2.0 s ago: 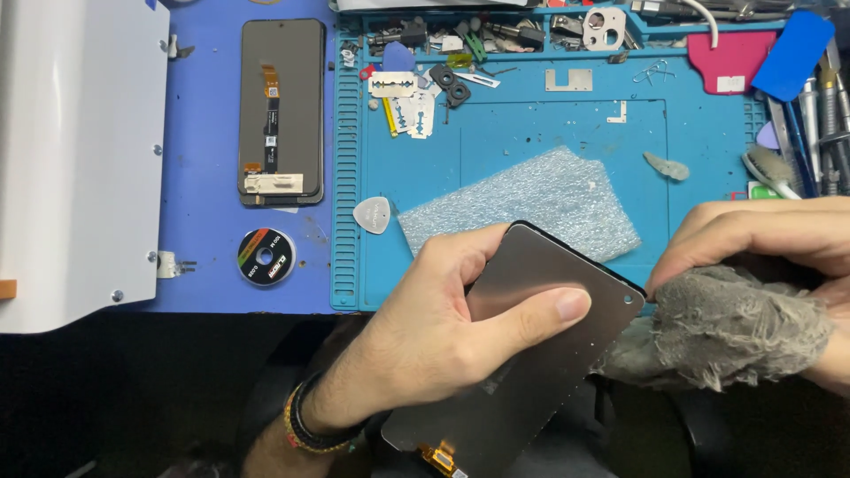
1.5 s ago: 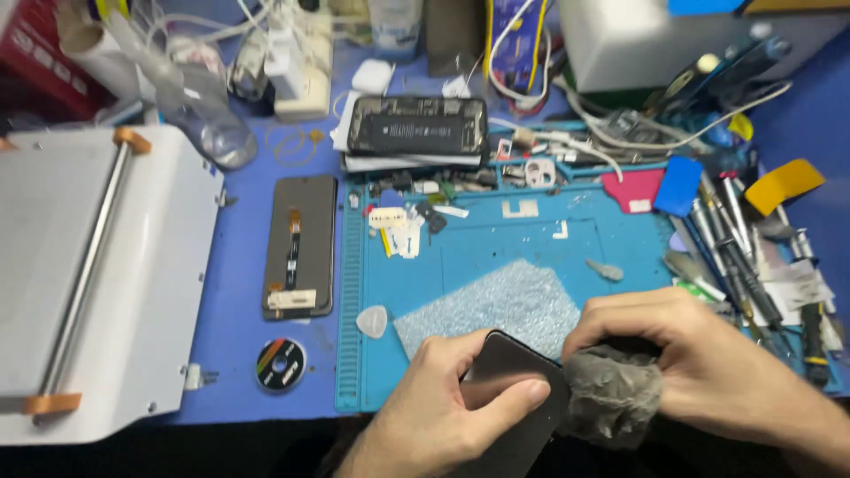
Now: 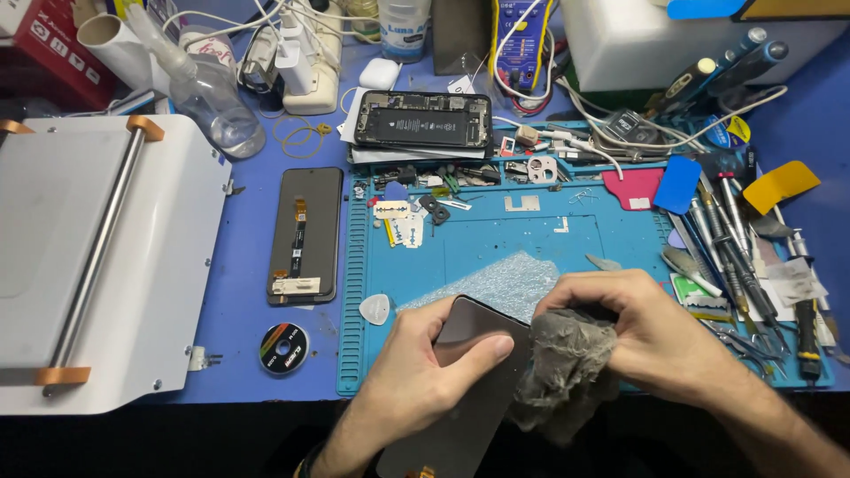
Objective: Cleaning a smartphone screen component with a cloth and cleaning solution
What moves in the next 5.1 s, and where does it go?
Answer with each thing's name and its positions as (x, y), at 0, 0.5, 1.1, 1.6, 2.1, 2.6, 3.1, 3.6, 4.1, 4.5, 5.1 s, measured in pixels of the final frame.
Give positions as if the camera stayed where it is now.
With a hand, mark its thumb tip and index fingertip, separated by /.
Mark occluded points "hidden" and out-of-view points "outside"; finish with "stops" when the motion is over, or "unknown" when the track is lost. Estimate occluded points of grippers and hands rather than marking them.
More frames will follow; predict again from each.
dark phone display panel with short orange flex cable: (458, 396) (462, 398) (475, 401) (462, 385) (476, 403) (516, 317) (460, 306) (456, 322) (393, 299) (425, 284) (444, 305)
gray cleaning cloth: (567, 365) (570, 366) (569, 362) (567, 355) (584, 367) (626, 355) (609, 361) (589, 349) (573, 405) (733, 447) (597, 344)
left hand: (513, 343)/(503, 345) (518, 345)/(501, 350) (523, 343)/(512, 344) (498, 326)/(497, 314) (525, 352)/(507, 353) (348, 323)/(435, 268) (496, 286)/(485, 240) (519, 302)/(503, 258) (447, 278)/(421, 236) (463, 265)/(448, 221) (500, 293)/(482, 252)
right hand: (540, 334)/(535, 328) (542, 332)/(536, 329) (539, 331)/(535, 325) (545, 328)/(540, 325) (553, 343)/(542, 339) (619, 306)/(624, 315) (591, 318)/(590, 307) (573, 306)/(579, 301) (570, 407)/(559, 384) (720, 390)/(693, 414) (563, 304)/(571, 299)

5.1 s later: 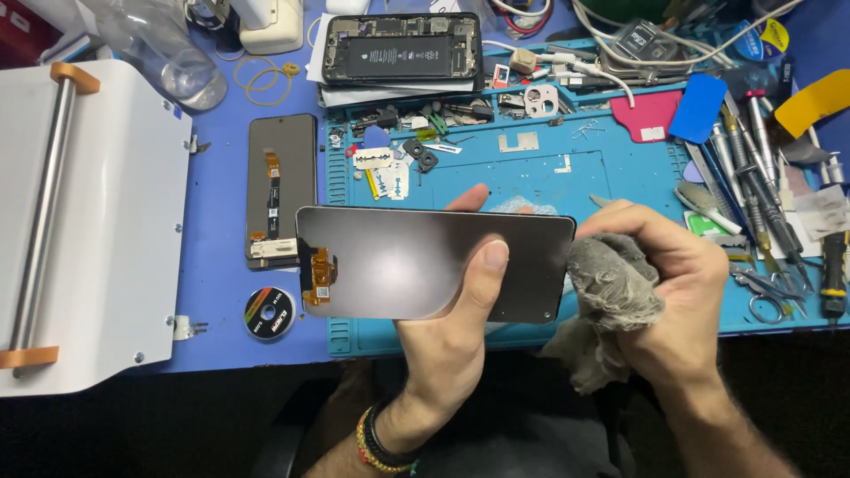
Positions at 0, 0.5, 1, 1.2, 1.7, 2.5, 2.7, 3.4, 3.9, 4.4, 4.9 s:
dark phone display panel with short orange flex cable: (434, 264) (439, 281) (435, 291) (421, 281) (415, 275) (420, 276) (414, 272) (447, 230) (452, 221) (526, 294) (459, 230)
gray cleaning cloth: (608, 299) (598, 289) (587, 291) (573, 302) (571, 303) (570, 288) (565, 305) (623, 315) (603, 335) (613, 208) (610, 320)
left hand: (497, 248)/(476, 201) (499, 261)/(476, 216) (497, 266)/(473, 221) (485, 258)/(462, 215) (483, 254)/(459, 210) (478, 252)/(458, 221) (477, 253)/(453, 217) (508, 268)/(499, 245) (496, 239)/(495, 222) (576, 332)/(573, 306) (479, 229)/(486, 209)
right hand: (570, 256)/(579, 249) (567, 235)/(576, 241) (556, 245)/(574, 247) (538, 266)/(563, 254) (541, 265)/(564, 257) (535, 250)/(555, 246) (535, 263)/(555, 258) (577, 274)/(580, 285) (554, 327)/(560, 308) (572, 171)/(582, 168) (561, 286)/(566, 278)

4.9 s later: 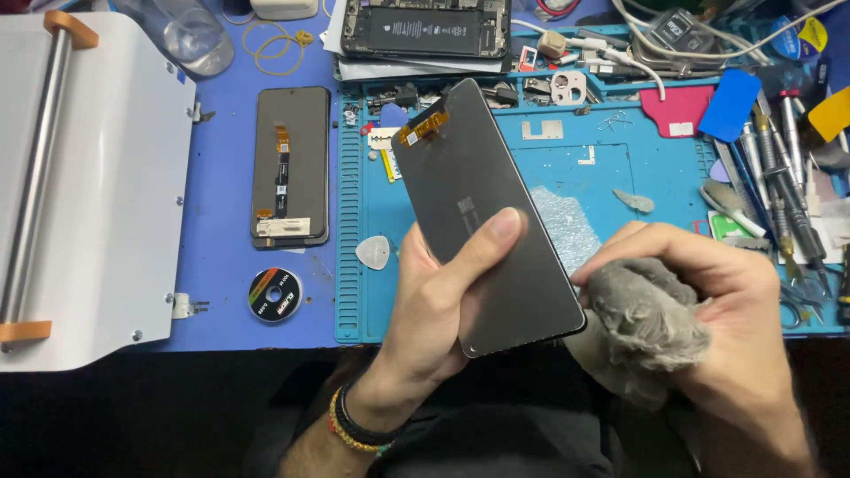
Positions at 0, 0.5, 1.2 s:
dark phone display panel with short orange flex cable: (491, 222) (498, 222) (561, 302)
gray cleaning cloth: (643, 323) (639, 324) (662, 223)
left hand: (516, 221)/(519, 200) (543, 235)/(539, 229) (617, 338)/(608, 292)
right hand: (592, 285)/(596, 277) (585, 302)/(592, 296) (622, 177)/(632, 181)

